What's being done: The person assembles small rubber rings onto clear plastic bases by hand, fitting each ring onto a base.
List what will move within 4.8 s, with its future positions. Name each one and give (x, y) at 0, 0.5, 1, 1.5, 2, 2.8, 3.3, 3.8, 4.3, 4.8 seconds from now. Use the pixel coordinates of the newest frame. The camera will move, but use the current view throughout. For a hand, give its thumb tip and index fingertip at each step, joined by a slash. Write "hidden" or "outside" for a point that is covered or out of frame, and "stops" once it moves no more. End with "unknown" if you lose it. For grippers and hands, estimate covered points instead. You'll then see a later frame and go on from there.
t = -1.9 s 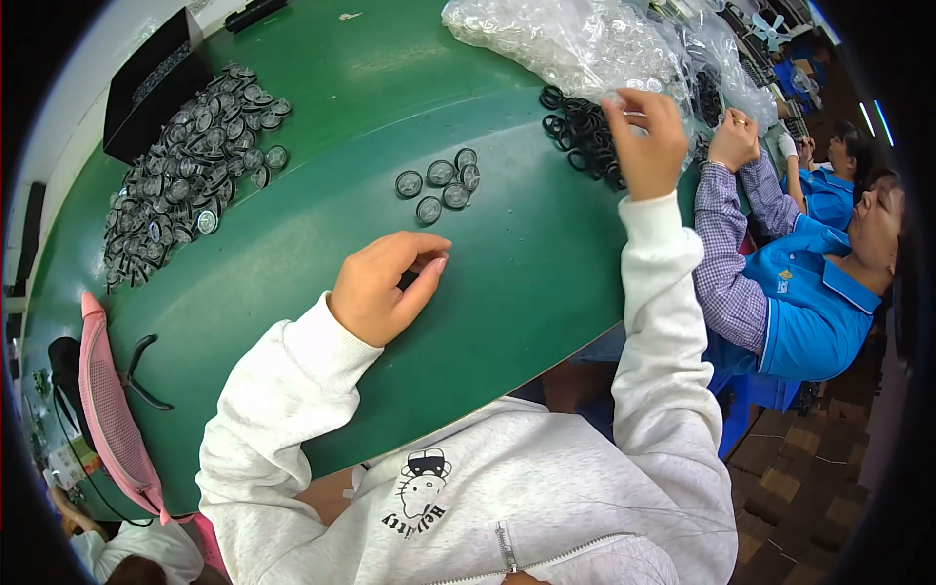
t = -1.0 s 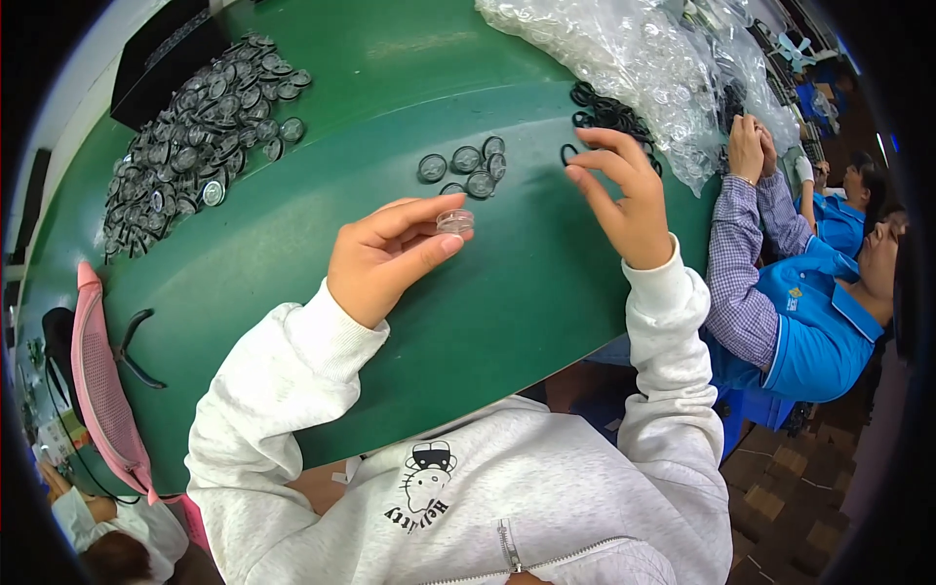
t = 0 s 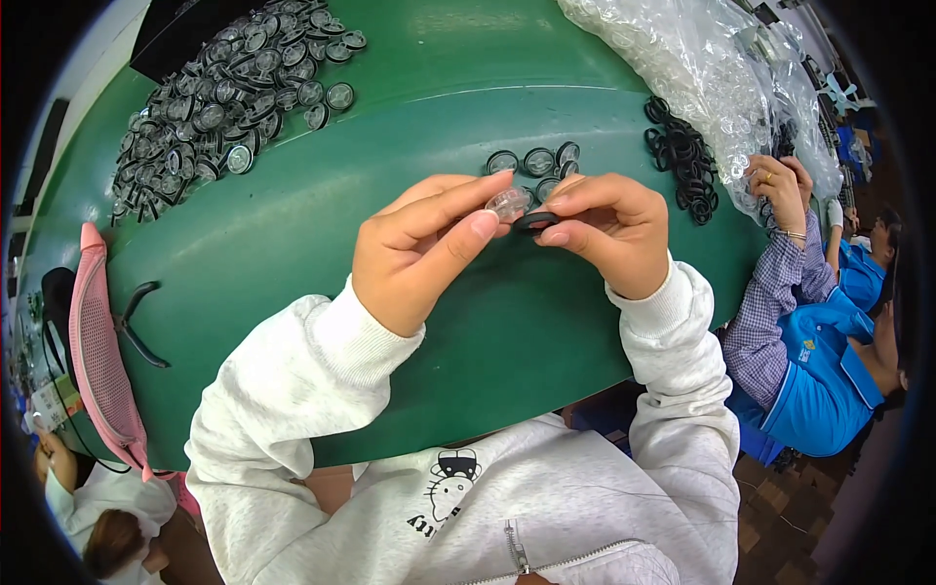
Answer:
clear plastic wheel base: (507, 205) (508, 201) (515, 210) (527, 227) (531, 240) (527, 250) (523, 236) (533, 270) (531, 253) (532, 247)
black rubber ring: (535, 221) (522, 199) (520, 219) (525, 224) (531, 241) (527, 252) (524, 239) (533, 272) (531, 253) (532, 247)
left hand: (492, 225)/(502, 179) (499, 229)/(512, 180) (506, 238)/(520, 189) (506, 249)/(530, 209) (502, 261)/(527, 228) (502, 273)/(510, 247) (499, 264)/(498, 241) (496, 291)/(504, 271) (504, 277)/(507, 247) (505, 266)/(509, 243)
right hand: (546, 243)/(555, 213) (525, 235)/(515, 231) (539, 236)/(539, 215) (538, 237)/(547, 212) (534, 256)/(536, 230) (540, 265)/(542, 230) (541, 256)/(548, 239) (543, 285)/(548, 260) (532, 269)/(530, 236) (539, 272)/(533, 240)

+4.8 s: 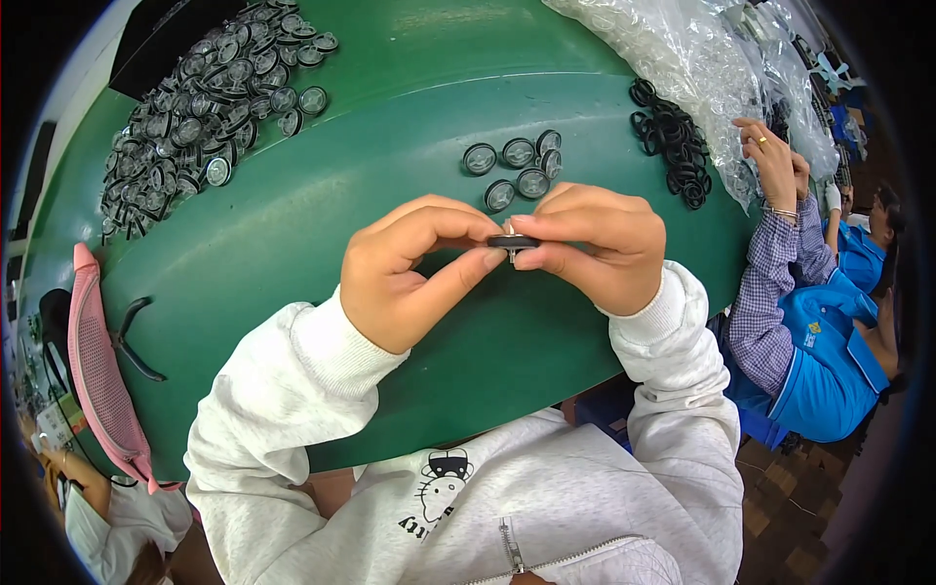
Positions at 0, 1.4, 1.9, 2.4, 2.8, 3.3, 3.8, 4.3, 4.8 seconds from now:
clear plastic wheel base: (512, 241) (542, 194) stops
black rubber ring: (512, 241) (542, 194) stops
clear plastic wheel base: hidden hidden hidden (716, 110) (594, 180) (489, 236) (481, 214) (477, 211) (492, 206)
black rubber ring: hidden hidden hidden hidden hidden (648, 145) (542, 184) (511, 204) (513, 210)
left hand: (487, 262)/(489, 239) (495, 269)/(489, 271) unknown
right hand: (523, 266)/(514, 234) (577, 206)/(581, 180) (704, 108)/(703, 97) (704, 112)/(707, 103) (613, 189)/(612, 165) (644, 158)/(649, 152) (570, 189)/(557, 178) (523, 239)/(519, 218) (517, 236)/(517, 206)

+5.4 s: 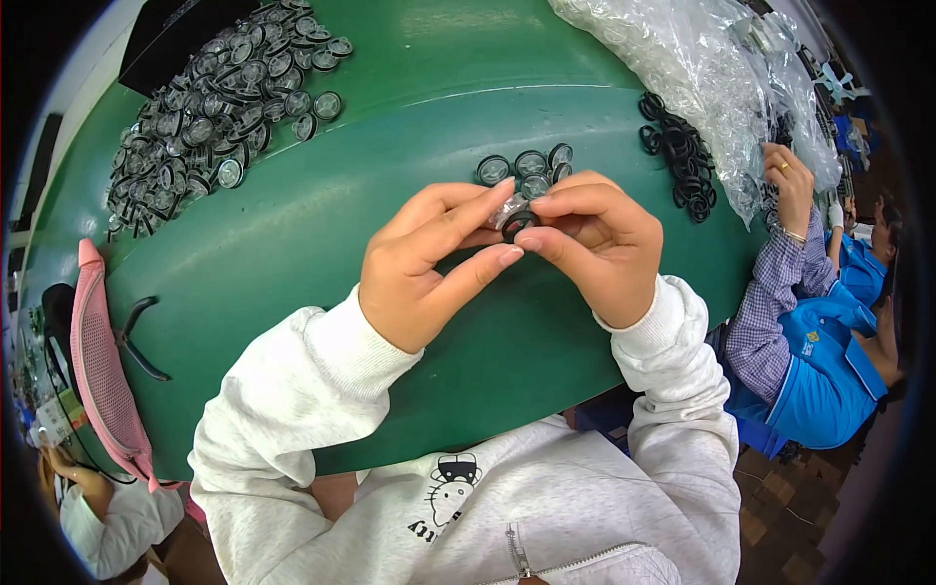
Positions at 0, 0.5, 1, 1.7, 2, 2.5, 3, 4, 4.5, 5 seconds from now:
clear plastic wheel base: (510, 212) (520, 230) (529, 244) (525, 246) (534, 260) (534, 277) (528, 270) (519, 276) (473, 213) (490, 215)
black rubber ring: (519, 225) (520, 235) (529, 250) (525, 250) (533, 265) (536, 280) (528, 269) (517, 275) (473, 213) (490, 215)
clear wheel with black rim: (512, 206) (512, 206) (512, 206) (512, 206) (512, 206) (512, 206) (512, 206) (512, 206) (512, 206) (547, 223)
left hand: (504, 257)/(510, 189) (498, 262)/(525, 217) (494, 267)/(523, 231) (494, 275)/(520, 241) (497, 285)/(525, 249) (504, 293)/(535, 265) (499, 286)/(523, 251) (502, 288)/(513, 265) (458, 222)/(461, 203) (476, 228)/(477, 205)
right hand: (531, 243)/(543, 215) (531, 260)/(538, 216) (531, 270)/(530, 228) (534, 262)/(537, 241) (538, 274)/(538, 242) (541, 294)/(536, 263) (536, 276)/(534, 250) (526, 292)/(527, 275) (564, 230)/(562, 195) (564, 220)/(564, 187)

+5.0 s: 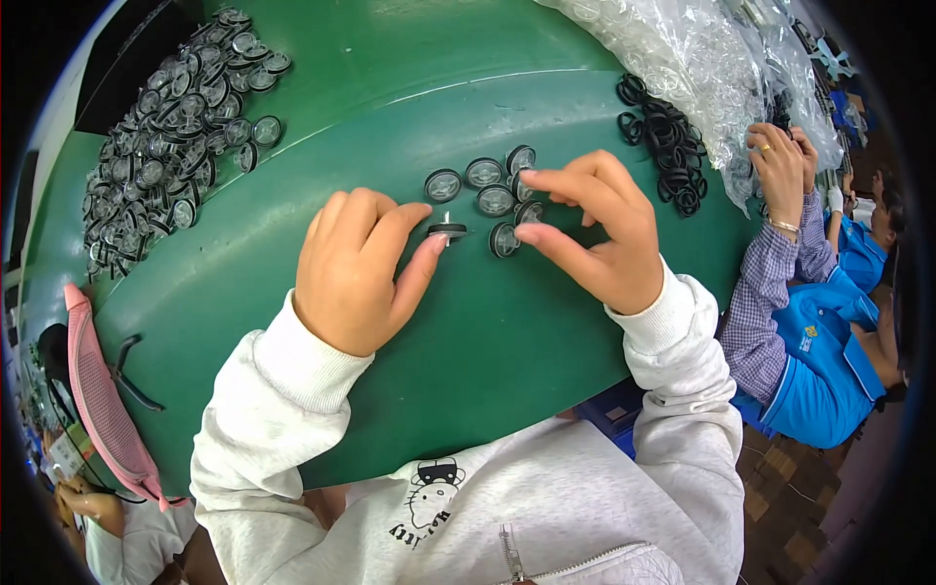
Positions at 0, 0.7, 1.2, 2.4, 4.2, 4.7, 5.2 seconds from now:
clear plastic wheel base: hidden hidden hidden hidden (445, 275) (461, 260) (460, 244)
clear wheel with black rim: (505, 240) (497, 229) (492, 222) (474, 219) stops
left hand: (432, 245)/(430, 221) (494, 252)/(498, 231) (487, 248)/(490, 220) (474, 280)/(497, 249) (466, 316)/(459, 245) (460, 288)/(447, 224) (466, 280)/(455, 217)
right hand: (530, 229)/(526, 194) (524, 179)/(513, 151) (517, 178)/(511, 163) (693, 105)/(705, 101) (529, 270)/(526, 228) (512, 276)/(511, 262) (513, 266)/(511, 241)

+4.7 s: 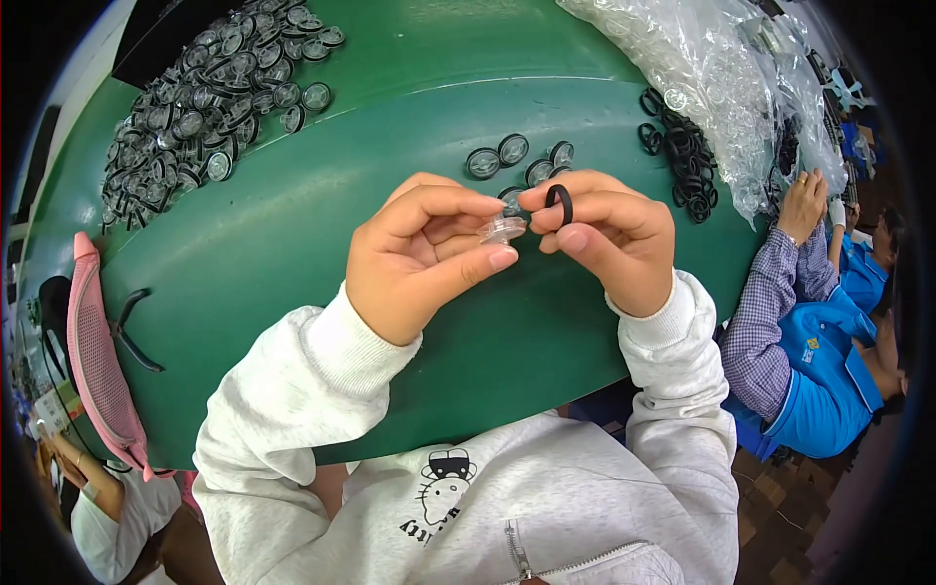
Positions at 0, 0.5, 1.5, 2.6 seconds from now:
clear plastic wheel base: (502, 230) (500, 217) (519, 223) (528, 264)
black rubber ring: (559, 206) (547, 226) (520, 233) (528, 261)
left hand: (497, 258)/(491, 195) (502, 252)/(498, 191) (501, 254)/(526, 207) (503, 281)/(534, 249)
right hand: (545, 252)/(549, 235) (546, 243)/(548, 217) (535, 251)/(539, 215) (543, 277)/(544, 252)

